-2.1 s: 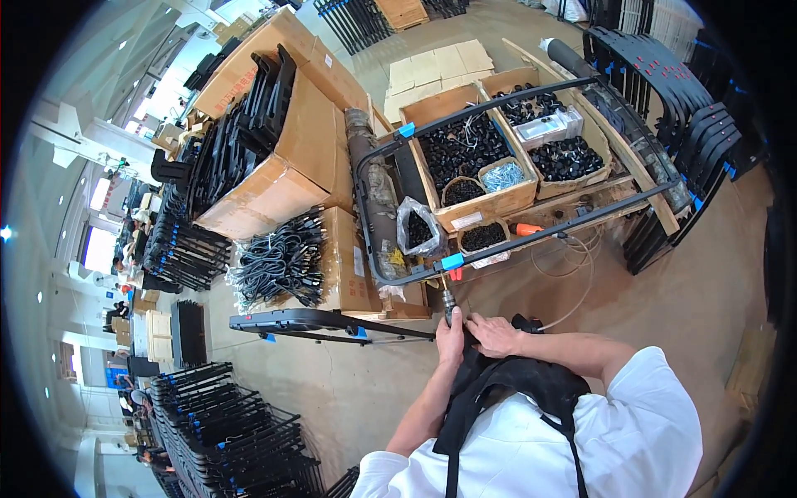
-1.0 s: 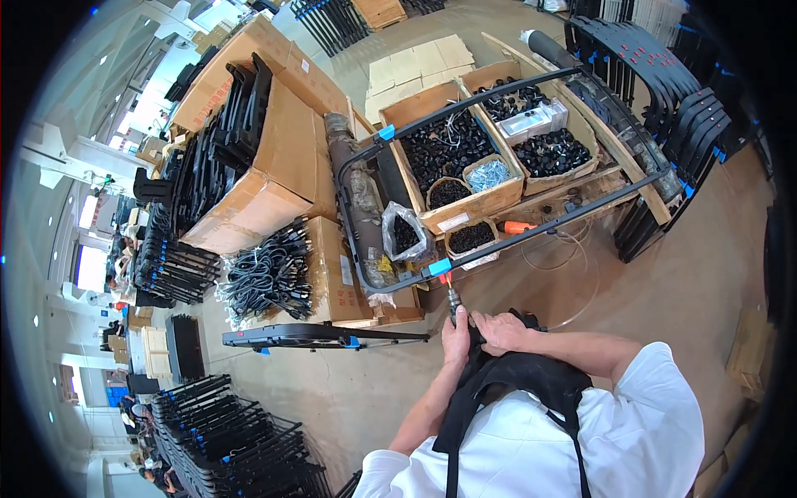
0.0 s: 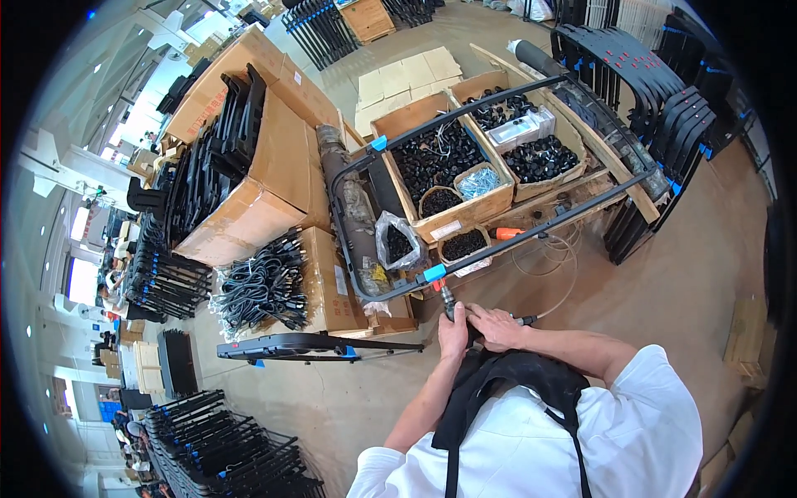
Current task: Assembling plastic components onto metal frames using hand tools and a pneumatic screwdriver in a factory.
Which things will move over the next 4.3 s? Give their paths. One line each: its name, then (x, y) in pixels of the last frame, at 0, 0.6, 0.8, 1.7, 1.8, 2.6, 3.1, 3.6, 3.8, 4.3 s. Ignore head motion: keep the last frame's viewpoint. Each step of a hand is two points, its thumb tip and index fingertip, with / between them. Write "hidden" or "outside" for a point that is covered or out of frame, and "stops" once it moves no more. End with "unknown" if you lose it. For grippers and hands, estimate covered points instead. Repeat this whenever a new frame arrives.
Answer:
pneumatic drill with air hose: (461, 320) (465, 327) (466, 332) (588, 216) (585, 202) (591, 201) stops
black plastic knob with threaded stud: hidden hidden hidden hidden hidden (537, 162) (538, 111) (549, 76) (554, 80) (555, 80)
black plastic knob with threaded stud: hidden hidden hidden hidden hidden hidden (537, 163) (605, 163) (617, 169) (643, 177)
left hand: (459, 303)/(457, 316) (463, 311)/(465, 319) (465, 319)/(469, 326) (504, 288)/(503, 297) (522, 239)/(524, 245) (544, 167)/(538, 165) (542, 110)/(538, 110) (553, 76)/(549, 74) stops
right hand: (480, 341)/(469, 316) (486, 348)/(477, 327) (487, 352)/(477, 330) (591, 239)/(597, 219) (591, 220)/(595, 204) (576, 161)/(577, 167) (546, 175)/(543, 174) (606, 165)/(602, 162) (618, 171)/(614, 166) (643, 181)/(642, 173)

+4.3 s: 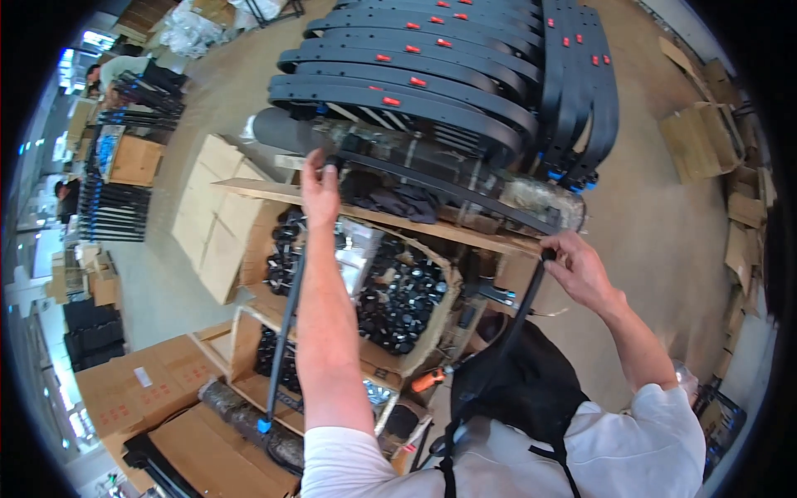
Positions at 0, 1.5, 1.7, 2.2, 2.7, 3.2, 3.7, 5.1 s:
black plastic knob with threaded stud: (331, 163) (331, 166) (323, 168) (326, 169) (327, 169) (323, 165) (303, 157) (325, 152)
black plastic knob with threaded stud: (548, 254) (563, 244) (556, 239) stops
left hand: (330, 167)/(320, 149) (335, 158)/(333, 146) (331, 160)/(328, 149) (337, 156)/(334, 146) (338, 156)/(334, 142) (356, 142)/(307, 131) (336, 143)/(295, 137) (358, 145)/(348, 141)
right hand: (551, 268)/(544, 251) (560, 253)/(572, 237) (555, 247)/(575, 238) (572, 266)/(583, 245) (581, 263)/(584, 246) (552, 240)/(575, 242) (553, 240)/(576, 245) (556, 233)/(579, 237)

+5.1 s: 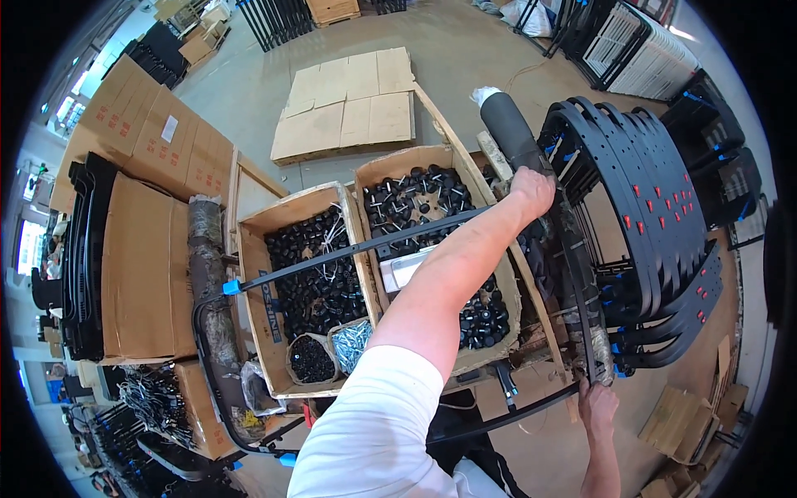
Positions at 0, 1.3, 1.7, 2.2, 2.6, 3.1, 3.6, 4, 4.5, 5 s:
black plastic knob with threaded stud: (543, 182) (531, 201) (531, 201) (531, 201) (531, 201) (531, 201) (531, 201) (531, 201) hidden hidden
black plastic knob with threaded stud: (585, 385) (582, 385) (570, 405) hidden hidden hidden hidden hidden hidden hidden
black plastic knob with threaded stud: hidden (386, 173) (440, 308) (390, 374) (349, 417) (367, 435) (369, 438) (389, 441) (414, 447) (426, 431)
black plastic knob with threaded stud: hidden hidden (470, 312) (412, 354) (388, 253) (356, 227) (348, 229) (346, 227) (353, 224) (359, 222)
left hand: (546, 199)/(541, 188) (387, 179)/(378, 169) (446, 319)/(444, 302) (392, 384)/(393, 367) (355, 423)/(355, 405) (373, 441)/(367, 424) (376, 442)/(368, 426) (396, 449)/(390, 433) (419, 457)/(419, 443) (425, 440)/(430, 424)
right hand: (586, 381)/(592, 396) (586, 381)/(593, 394) (469, 322)/(471, 300) (413, 363)/(414, 347) (391, 268)/(385, 248) (363, 233)/(348, 225) (334, 232)/(350, 220) (347, 228)/(355, 215) (353, 222)/(356, 213) (343, 219)/(359, 212)

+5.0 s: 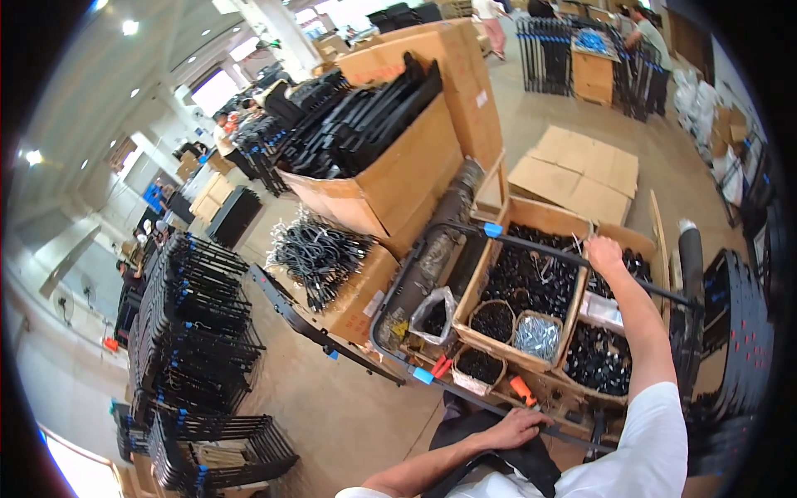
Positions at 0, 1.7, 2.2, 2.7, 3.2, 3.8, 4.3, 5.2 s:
left hand: (535, 432)/(549, 420) (546, 430)/(549, 422) (544, 425)/(550, 418) (549, 429)/(553, 425) (544, 426)/(551, 418) (546, 430)/(546, 411) (549, 422)/(558, 420) (555, 422)/(561, 423)
right hand: (585, 246)/(594, 249) (593, 248)/(600, 247) (591, 249)/(601, 247) (602, 273)/(606, 261) (604, 264)/(605, 256) (604, 262)/(606, 257) (602, 258)/(606, 252) (593, 257)/(595, 245)

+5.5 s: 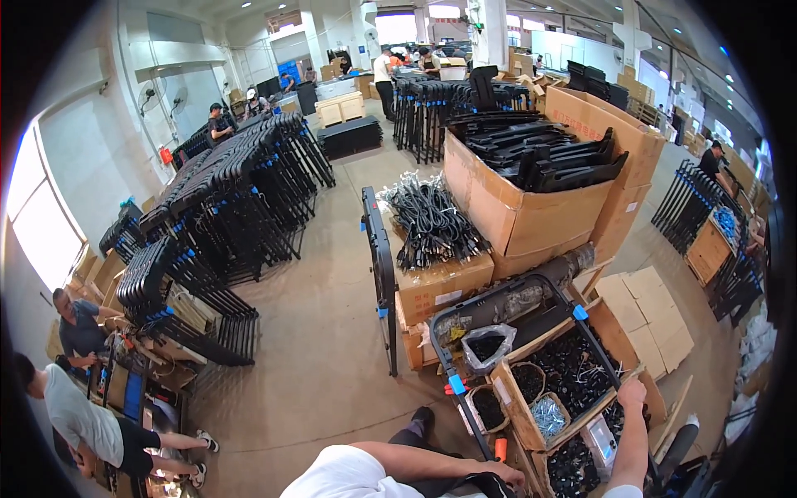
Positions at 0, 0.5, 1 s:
left hand: (510, 494)/(518, 486) (509, 475)/(523, 473) (459, 373)/(467, 370)
right hand: (627, 385)/(633, 382) (597, 407)/(611, 396) (501, 491)/(515, 486)

